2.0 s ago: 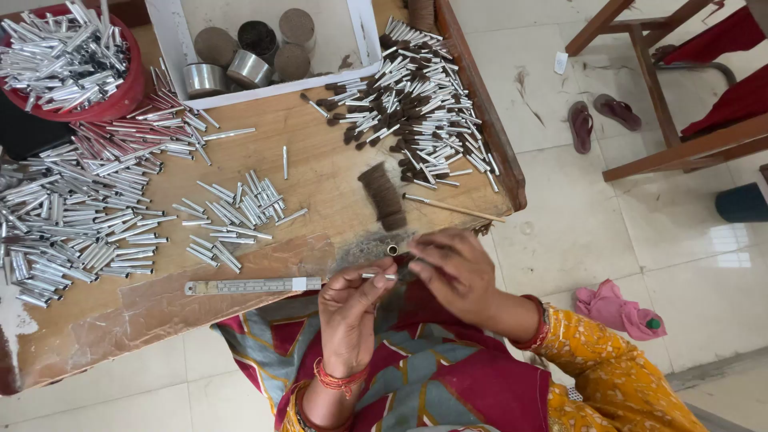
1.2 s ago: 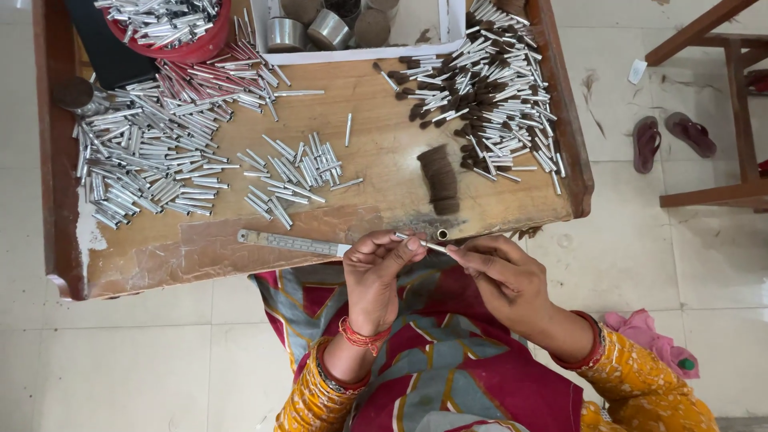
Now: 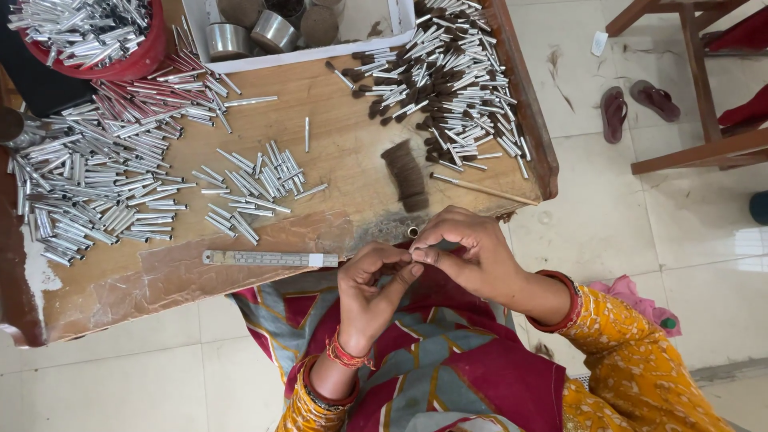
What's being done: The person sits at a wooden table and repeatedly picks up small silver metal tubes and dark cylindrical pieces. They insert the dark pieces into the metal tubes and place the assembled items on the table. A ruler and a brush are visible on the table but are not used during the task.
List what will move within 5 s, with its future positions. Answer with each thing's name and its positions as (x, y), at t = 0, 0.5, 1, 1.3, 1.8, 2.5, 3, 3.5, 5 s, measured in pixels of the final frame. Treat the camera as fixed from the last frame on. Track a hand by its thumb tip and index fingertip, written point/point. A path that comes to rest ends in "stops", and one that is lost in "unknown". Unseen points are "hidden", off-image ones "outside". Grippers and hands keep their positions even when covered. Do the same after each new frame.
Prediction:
silver metal tube with bristles: (414, 253) (413, 254) (387, 268) (353, 262) (342, 258) (467, 142) hidden hidden hidden
left hand: (417, 268)/(409, 259) (417, 271)/(404, 255) (365, 288)/(356, 280) (310, 274)/(301, 256) (311, 272)/(304, 252) (379, 215)/(365, 188) (422, 197)/(426, 162) (424, 208)/(414, 137) (413, 261)/(408, 247)
right hand: (420, 255)/(420, 249) (423, 260)/(422, 251) (401, 278)/(391, 264) (369, 271)/(354, 260) (357, 268)/(342, 258) (474, 152)/(472, 138) (462, 222)/(437, 208) (444, 227)/(439, 216) (450, 253)/(441, 238)

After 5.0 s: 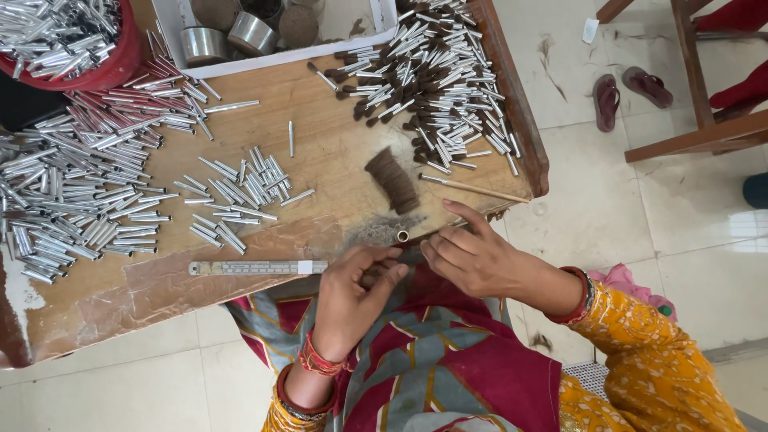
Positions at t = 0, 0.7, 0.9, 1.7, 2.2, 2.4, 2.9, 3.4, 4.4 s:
small tuft of brown bristles: (412, 244) (418, 279) (422, 278) (408, 240) (409, 245) (407, 249) (413, 238) stops
left hand: (401, 269)/(395, 254) (414, 279)/(419, 274) (416, 279)/(418, 278) (403, 247)/(401, 233) (403, 255)/(382, 225) (404, 259)/(382, 225) (395, 258)/(381, 210) (335, 210)/(334, 191) (295, 233)/(292, 223)
right hand: (438, 259)/(428, 244) (437, 282)/(424, 273) (438, 278)/(430, 269) (424, 246)/(415, 233) (420, 264)/(408, 237) (420, 269)/(404, 241) (419, 248)/(412, 230) (414, 249)/(408, 231) (415, 246)/(406, 228)

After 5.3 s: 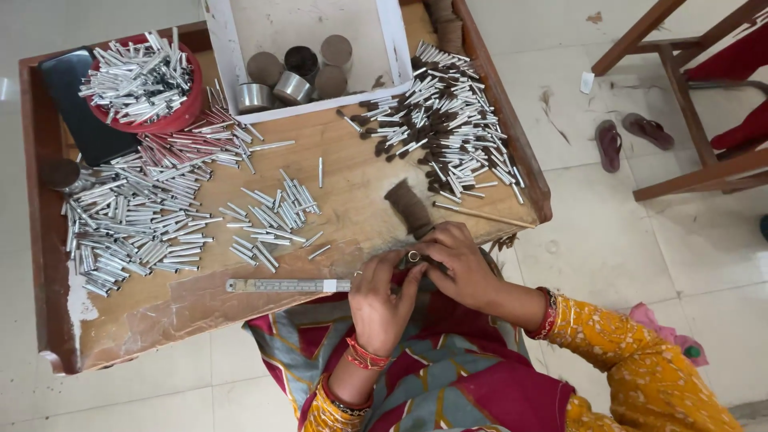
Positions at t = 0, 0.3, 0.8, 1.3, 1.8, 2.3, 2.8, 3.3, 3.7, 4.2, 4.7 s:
small tuft of brown bristles: (413, 256) (412, 258) (408, 258) (419, 264) (419, 286) (421, 288) (415, 301) (415, 294) (414, 292) (425, 304) (416, 304)
silver metal tube: (319, 252) (319, 252) (319, 252) (319, 252) (319, 252) (319, 252) (319, 252) (294, 266) (374, 275) (407, 292) (400, 292)
left hand: (419, 266)/(403, 252) (411, 265)/(402, 256) (405, 269)/(400, 255) (408, 281)/(416, 274) (415, 292)/(423, 291) (405, 292)/(407, 292) (414, 307)/(418, 302) (314, 259)/(309, 256) (395, 293)/(394, 275) (408, 298)/(407, 296) (405, 298)/(405, 296)
right hand: (427, 268)/(413, 249) (425, 271)/(413, 253) (412, 266)/(405, 252) (435, 269)/(426, 262) (436, 290)/(428, 281) (441, 301)/(434, 291) (435, 310)/(420, 296) (433, 299)/(420, 289) (435, 303)/(427, 293) (438, 307)/(431, 294) (431, 308)/(422, 294)

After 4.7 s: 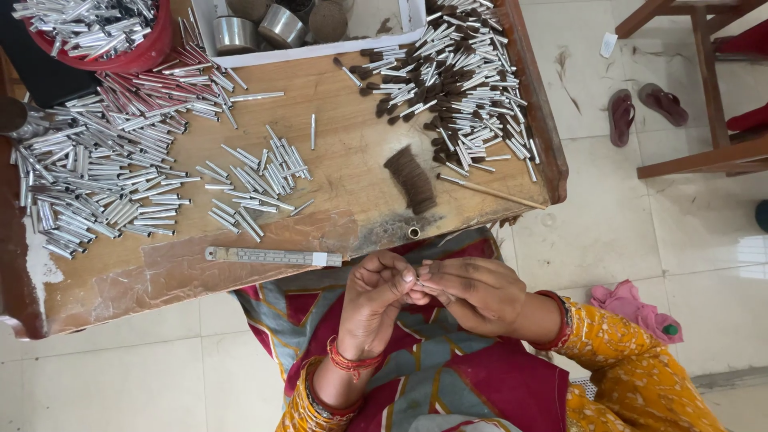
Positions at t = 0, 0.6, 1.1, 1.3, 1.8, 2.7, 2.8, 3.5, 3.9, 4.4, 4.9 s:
wooden stick with metal tip: (492, 192) (492, 192) (492, 192) (492, 192) (492, 192) (492, 192) (492, 192) (453, 266) (451, 267) (483, 195) (487, 186)
small tuft of brown bristles: (418, 281) (426, 275) (433, 277) (430, 277) (430, 277) (432, 271) (429, 262) (379, 246) (384, 250) (402, 248) (412, 254)
silver metal tube: (412, 280) (416, 273) (413, 272) (417, 274) (417, 275) (420, 266) (410, 257) (378, 245) (388, 250) (400, 249) (412, 254)
left hand: (406, 272)/(405, 270) (407, 271)/(401, 264) (406, 273)/(400, 264) (409, 277)/(402, 265) (405, 275)/(403, 268) (420, 272)/(418, 259) (409, 263)/(408, 253) (374, 250)/(370, 242) (390, 259)/(383, 249) (403, 261)/(397, 250) (417, 268)/(410, 259)
right hand: (434, 287)/(427, 273) (433, 284)/(422, 263) (432, 297)/(429, 246) (437, 290)/(424, 268) (435, 289)/(430, 263) (438, 278)/(440, 265) (453, 252)/(456, 230) (457, 272)/(437, 259) (456, 274)/(435, 260) (465, 209)/(461, 197) (422, 255)/(422, 248)

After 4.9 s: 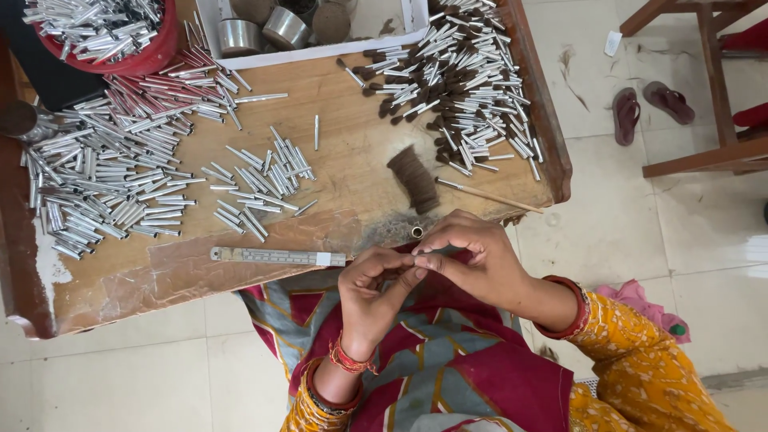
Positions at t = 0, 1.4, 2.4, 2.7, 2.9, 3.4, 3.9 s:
small brass cup: (416, 232) (416, 232) (416, 232) (416, 232) (420, 225) (367, 232) (286, 257)
small tuft of brown bristles: (414, 258) (343, 260) (448, 155) hidden hidden hidden hidden
silver metal tube: (414, 258) (358, 262) (463, 162) hidden hidden hidden hidden
left hand: (420, 272)/(412, 263) (317, 274)/(304, 256) (346, 256)/(335, 242) (424, 252)/(407, 226) (440, 247)/(423, 218) (373, 239)/(365, 226) (290, 264)/(274, 250)
right hand: (424, 259)/(424, 252) (372, 269)/(357, 259) (472, 172)/(467, 155) (495, 158)/(493, 136) (491, 199)/(487, 175) (479, 199)/(480, 175) (365, 178)/(332, 141)

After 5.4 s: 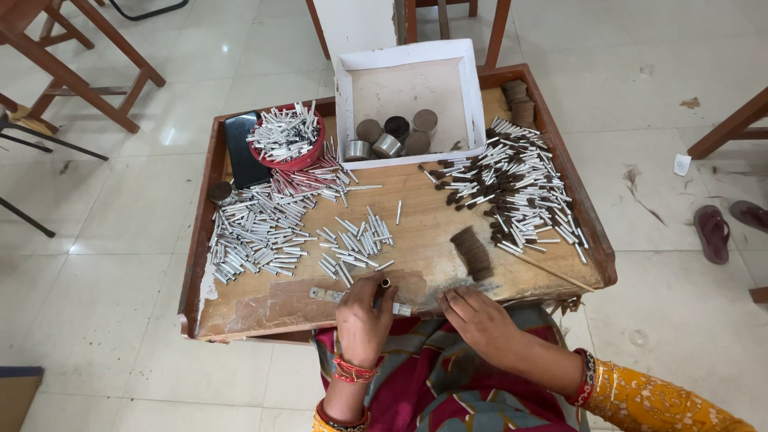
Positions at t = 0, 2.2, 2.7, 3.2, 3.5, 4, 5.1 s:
flat bundle of brown bristles: (473, 254) (473, 254) (473, 254) (467, 261) (468, 273) (478, 268) (471, 260)
left hand: (391, 289)/(382, 278) (348, 367)/(334, 360) (372, 348)/(361, 336) (435, 291)/(435, 257) (454, 290)/(445, 255) (445, 275)/(438, 243) (475, 274)/(451, 235)

